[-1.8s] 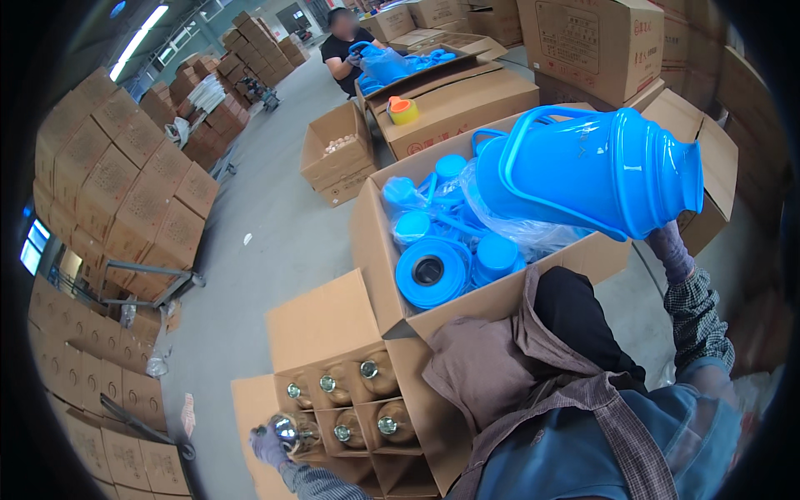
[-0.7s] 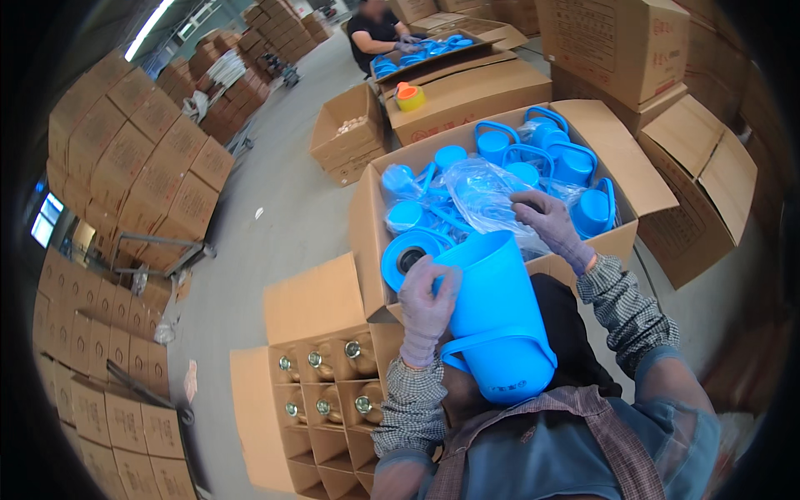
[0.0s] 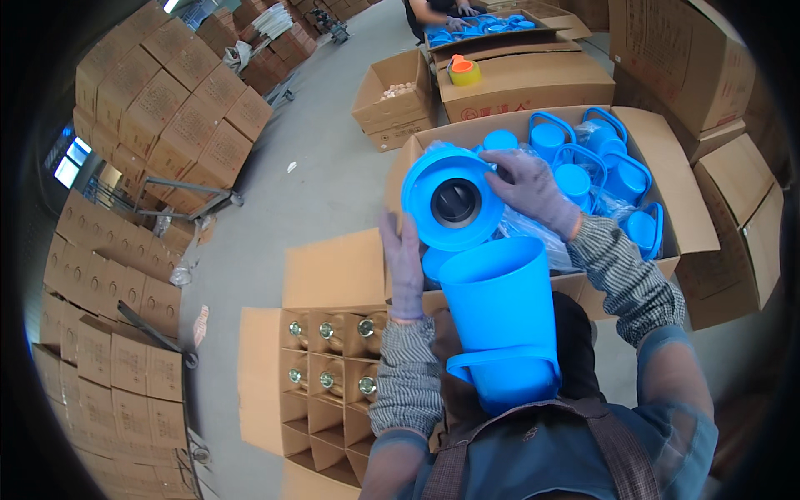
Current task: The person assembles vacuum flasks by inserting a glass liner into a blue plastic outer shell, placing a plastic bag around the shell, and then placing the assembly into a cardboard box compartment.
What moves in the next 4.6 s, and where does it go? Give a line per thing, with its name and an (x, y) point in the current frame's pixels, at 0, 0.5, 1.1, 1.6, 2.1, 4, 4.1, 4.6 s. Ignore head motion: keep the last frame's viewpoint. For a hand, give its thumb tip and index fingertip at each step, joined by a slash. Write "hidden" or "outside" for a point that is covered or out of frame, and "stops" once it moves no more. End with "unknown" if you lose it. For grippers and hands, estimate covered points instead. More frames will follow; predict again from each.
blue plastic flask shell: (502, 325) (509, 327) (513, 326) (516, 323) (518, 324) (533, 316) (538, 322) (531, 309)
round blue base cap: (454, 200) (491, 243) (504, 246) (515, 243) (529, 243) hidden hidden hidden
clear plastic bag: (531, 231) (531, 231) (531, 231) (531, 231) (531, 231) (531, 224) (565, 241) (515, 247)
left hand: (398, 221)/(403, 208) (455, 264)/(463, 225) (449, 268)/(472, 244) (442, 230)/(467, 224) (475, 249)/(471, 226) (481, 386)/(488, 367) (486, 352)/(494, 336) (466, 377)/(472, 364)
right hand: (489, 182)/(485, 159) (542, 231)/(522, 204) (551, 261)/(534, 227) (554, 243)/(533, 223) (567, 206)/(532, 213) (577, 365)/(594, 305) (583, 359)/(589, 300) (564, 417)/(561, 400)

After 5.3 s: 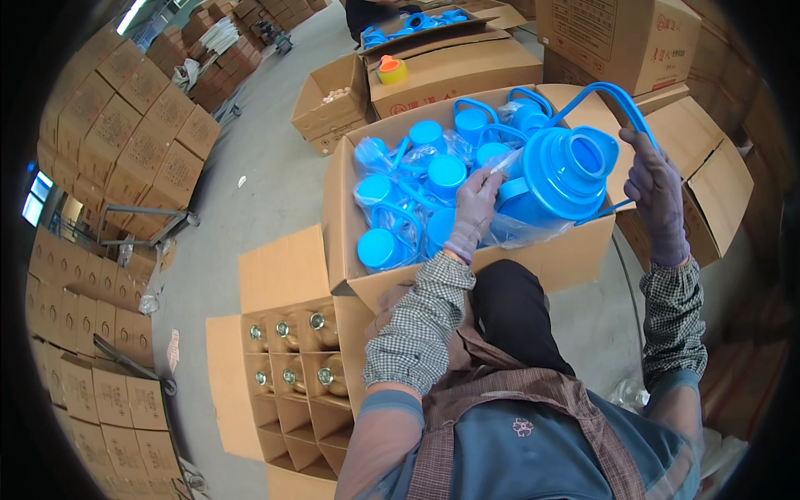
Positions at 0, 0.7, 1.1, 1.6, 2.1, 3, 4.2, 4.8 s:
blue plastic flask shell: (550, 181) (512, 209) (507, 222) stops
clear plastic bag: (515, 206) (495, 221) stops
blue cup lid: (426, 135) (426, 135) (426, 135) (419, 136) (508, 166) hidden (520, 198) (520, 198)
blue plastic flask shell: (422, 159) (422, 159) (422, 159) (422, 159) (422, 159) (422, 159) (424, 140) (364, 88)
clear plastic bag: (444, 150) (444, 150) (444, 150) (444, 150) (444, 150) (444, 150) (444, 150) (416, 145)
left hand: (499, 174)/(502, 177) (491, 173)/(490, 176) (422, 147)/(419, 136) (410, 183)/(406, 170) (420, 142)/(418, 128) (417, 182)/(420, 168) (415, 133)/(411, 124) (287, 38)/(284, 37)
right hand: (649, 147)/(623, 133) (528, 174)/(526, 177) (537, 178)/(539, 155) (411, 148)/(424, 123) (508, 188)/(502, 144) (423, 144)/(430, 131) (468, 156)/(467, 146) (452, 155)/(450, 150)

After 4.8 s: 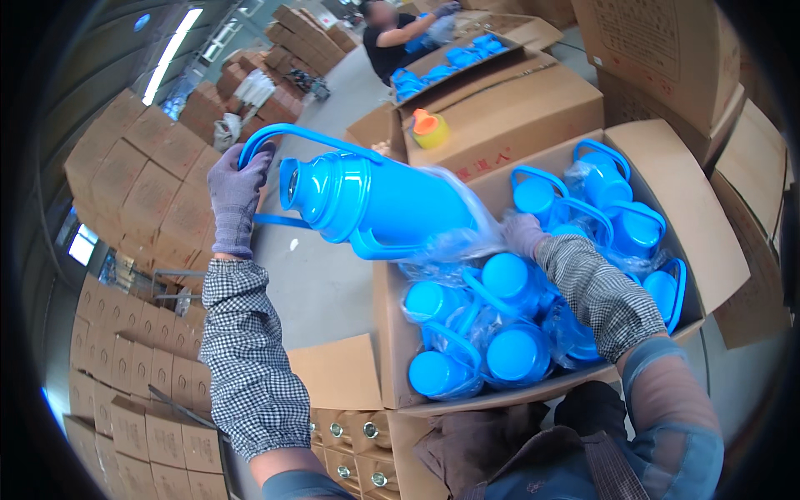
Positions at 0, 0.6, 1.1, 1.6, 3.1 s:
blue plastic flask shell: (381, 204) (420, 377) (495, 499) (472, 487) (490, 489)
clear plastic bag: (465, 231) (432, 268) stops
left hand: (265, 151)/(262, 148) (309, 483)/(272, 461) outside (416, 385)/(442, 359) (405, 397)/(420, 361)
right hand: (508, 238)/(505, 231) (533, 202)/(497, 220) (558, 351)/(516, 367) (506, 443)/(488, 406) (544, 414)/(531, 367)

